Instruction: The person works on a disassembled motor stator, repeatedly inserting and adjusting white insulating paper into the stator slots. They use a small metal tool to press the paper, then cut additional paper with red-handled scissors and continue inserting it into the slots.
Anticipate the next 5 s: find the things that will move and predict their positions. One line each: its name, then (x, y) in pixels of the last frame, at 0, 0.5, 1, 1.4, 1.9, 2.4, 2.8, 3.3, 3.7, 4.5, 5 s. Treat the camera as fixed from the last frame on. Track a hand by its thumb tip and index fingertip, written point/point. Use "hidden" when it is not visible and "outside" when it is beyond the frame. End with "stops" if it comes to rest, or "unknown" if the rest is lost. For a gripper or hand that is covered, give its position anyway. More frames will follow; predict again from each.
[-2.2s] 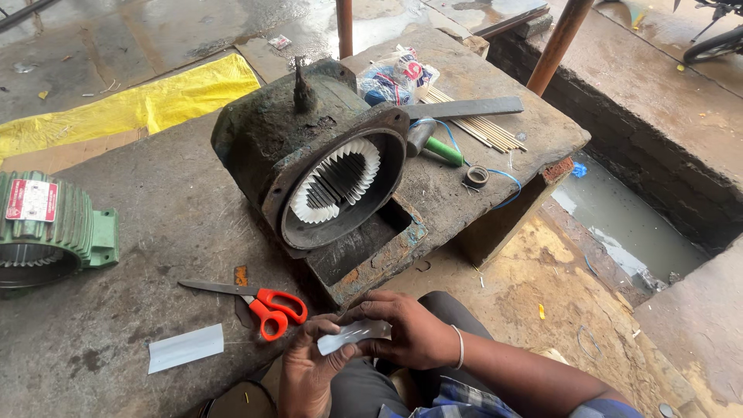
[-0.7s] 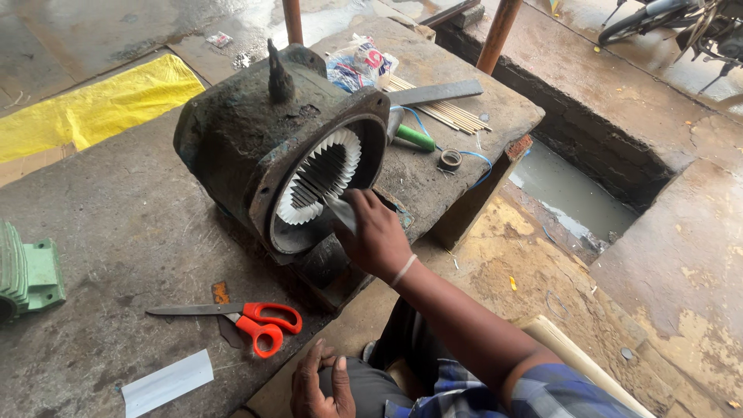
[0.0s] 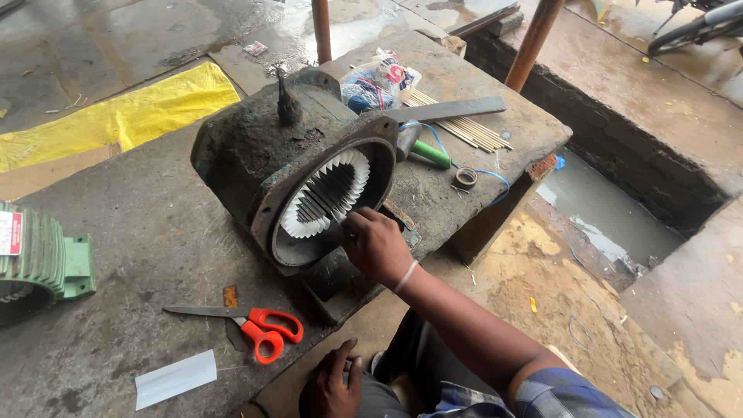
white insulating paper piece: (336, 216) (335, 218) (335, 219) (336, 221) (335, 219) (337, 217) (338, 213) (338, 212) (337, 209) (332, 198) (344, 301)
left hand: (360, 360)/(352, 338) (355, 358)/(349, 333) (356, 361)/(349, 337) (351, 359)/(344, 336) (353, 353)/(342, 328) (355, 351)/(343, 327) (357, 347)/(345, 321) (353, 347)/(344, 321) (361, 347)/(355, 319) (355, 348)/(351, 316) (380, 363)/(364, 336)
right hand: (340, 234)/(349, 232) (342, 232)/(349, 209) (349, 243)/(347, 220) (357, 255)/(343, 231) (354, 252)/(342, 229) (357, 249)/(344, 226) (357, 245)/(346, 224) (353, 230)/(351, 218) (344, 224)/(348, 211) (332, 208)/(341, 204) (390, 325)/(387, 312)

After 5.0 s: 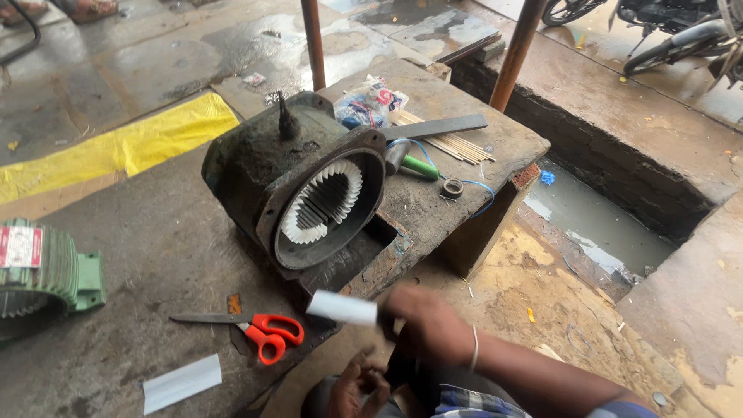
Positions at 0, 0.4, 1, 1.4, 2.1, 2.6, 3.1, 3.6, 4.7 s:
red-handled scissors: (251, 325) (246, 326) (336, 337) (373, 385) (374, 371) (375, 371) (371, 378) stops
white insulating paper piece: (342, 309) outside (241, 401) (290, 350) (302, 355) (300, 359) (280, 384) (274, 388) (293, 393)
left hand: (380, 373)/(363, 347) (293, 401)/(290, 395) (266, 375)/(260, 370) (313, 328)/(308, 325) (324, 329)/(322, 327) (323, 336)/(321, 333) (306, 355)/(301, 347) (303, 361)/(298, 353) (317, 367)/(309, 356)
right hand: (387, 331)/(384, 318) (302, 345)/(294, 325) (370, 368)/(352, 338) (398, 416)/(382, 400) (392, 408)/(384, 392) (389, 414)/(383, 398) outside/(383, 410) outside/(376, 415) outside/(376, 412)

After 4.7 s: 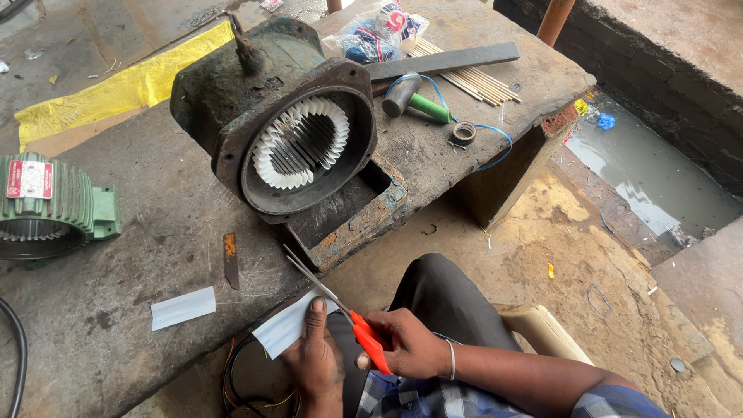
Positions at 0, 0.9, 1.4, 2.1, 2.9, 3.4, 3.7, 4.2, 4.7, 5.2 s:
red-handled scissors: (353, 317) (247, 240) (238, 238) stops
white insulating paper piece: (290, 324) (298, 346) (331, 314) (358, 297) (354, 177) (352, 175) (343, 167) (339, 166) (337, 166) (330, 166)
left hand: (314, 303)/(308, 293) (314, 335)/(312, 334) (364, 323)/(323, 288) (353, 307)/(347, 282) (355, 307)/(338, 282) (355, 307)/(337, 281) (357, 307)/(344, 279) (354, 304)/(343, 282) (356, 307)/(345, 281) (356, 311)/(348, 286)
right hand: (358, 365)/(366, 348) (276, 255)/(277, 245) (332, 323)/(327, 303) (358, 319)/(344, 281) (346, 173)/(351, 169) (347, 185)/(362, 174) (344, 178)/(358, 183) (342, 182)/(350, 178) (345, 175)/(346, 157) (344, 174)/(336, 156)

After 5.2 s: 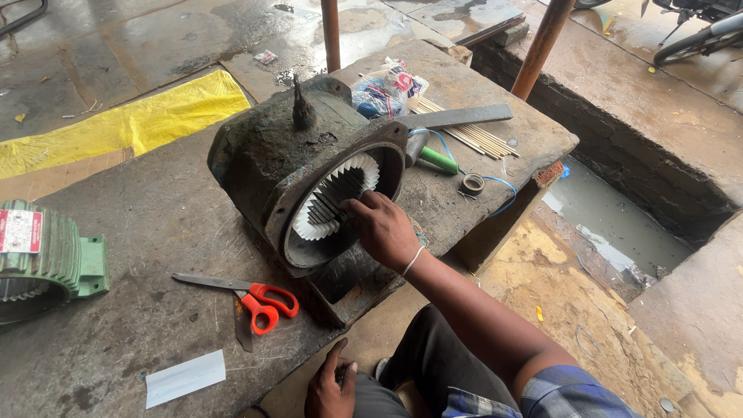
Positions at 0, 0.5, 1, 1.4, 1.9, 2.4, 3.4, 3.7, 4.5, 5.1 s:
white insulating paper piece: (337, 214) (338, 215) (346, 216) (353, 212) (352, 207) (353, 207) (353, 207) (375, 223) (325, 343) (190, 359)
left hand: (353, 366)/(343, 338) (359, 363)/(349, 331) (359, 365)/(349, 332) (361, 360)/(351, 329) (363, 355)/(353, 325) (367, 357)/(359, 328) (363, 363)/(355, 331) (362, 366)/(357, 339) (329, 353)/(339, 339) (193, 382)/(170, 361)
right hand: (351, 222)/(344, 204) (353, 226)/(348, 211) (369, 223)/(373, 214) (362, 216)/(365, 207) (362, 211)/(361, 198) (375, 208)/(372, 202) (357, 205)/(368, 205) (390, 239)/(401, 237) (376, 341)/(372, 327) (402, 311)/(393, 282)

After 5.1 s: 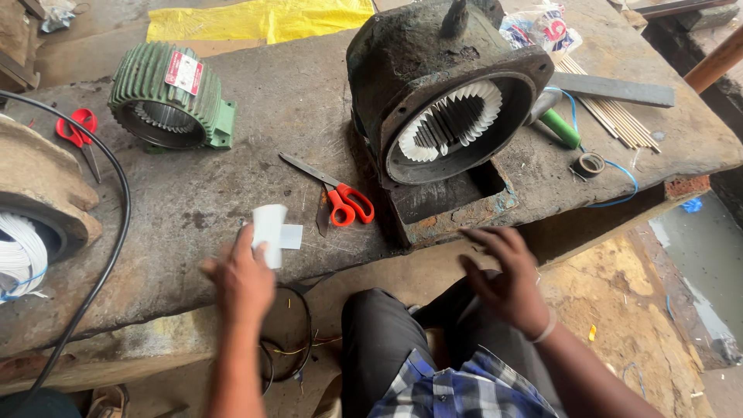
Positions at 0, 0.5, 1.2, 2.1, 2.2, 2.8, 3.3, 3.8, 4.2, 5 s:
white insulating paper piece: (268, 232) (278, 236) (291, 236) (291, 234) (290, 234) (282, 244) (392, 252) (386, 250) (378, 246) (345, 258)
white insulating paper piece: (286, 237) (287, 238) (297, 241) (297, 239) (297, 239) (289, 248) (398, 261) (384, 252) (373, 237) (342, 264)
white insulating paper piece: hidden hidden (451, 146) (441, 145) (440, 143) (470, 160) (407, 235) (420, 234) (393, 253) (347, 241)
left hand: (266, 250)/(254, 226) (261, 238)/(269, 219) (279, 237)/(278, 222) (279, 236)/(278, 222) (278, 236)/(277, 221) (281, 249)/(274, 233) (389, 248)/(390, 228) (374, 247)/(382, 229) (360, 247)/(391, 238) (345, 244)/(337, 225)
right hand: (462, 262)/(463, 232) (495, 197)/(497, 180) (457, 148)/(462, 140) (451, 152)/(452, 133) (450, 152)/(450, 129) (481, 180)/(489, 173) (444, 259)/(436, 255) (445, 265)/(448, 257) (411, 292)/(412, 280) (451, 221)/(458, 215)

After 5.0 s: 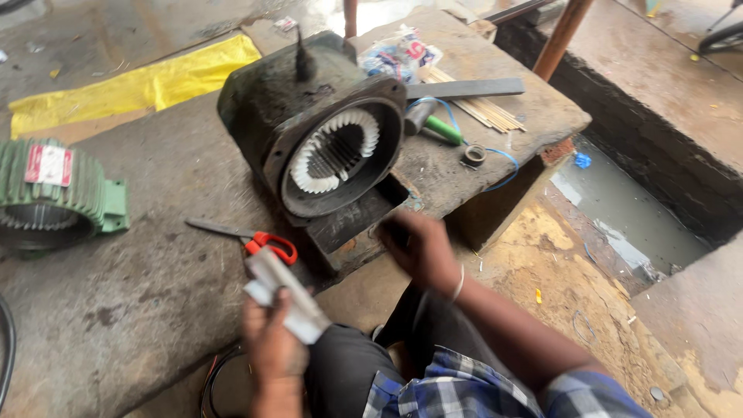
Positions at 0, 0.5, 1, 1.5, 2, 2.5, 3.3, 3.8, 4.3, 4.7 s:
white insulating paper piece: (284, 304) (215, 300) stops
white insulating paper piece: (282, 311) (216, 304) stops
white insulating paper piece: (282, 287) (215, 298) stops
left hand: (283, 290)/(271, 272) (198, 282)/(174, 263) (161, 63)/(201, 75) (297, 72)/(275, 94) (293, 74)/(281, 110) (284, 82)/(243, 122) (249, 89)/(231, 139) (217, 127)/(229, 144) (217, 129)/(238, 141) (203, 145)/(233, 146)
right hand: (376, 236)/(381, 230) (389, 181)/(390, 179) (417, 150)/(409, 135) (294, 24)/(302, 67) (292, 63)/(303, 73) (298, 68)/(310, 78) (311, 81)/(323, 83) (311, 78)/(315, 108) (330, 76)/(313, 97) (332, 78)/(318, 105)

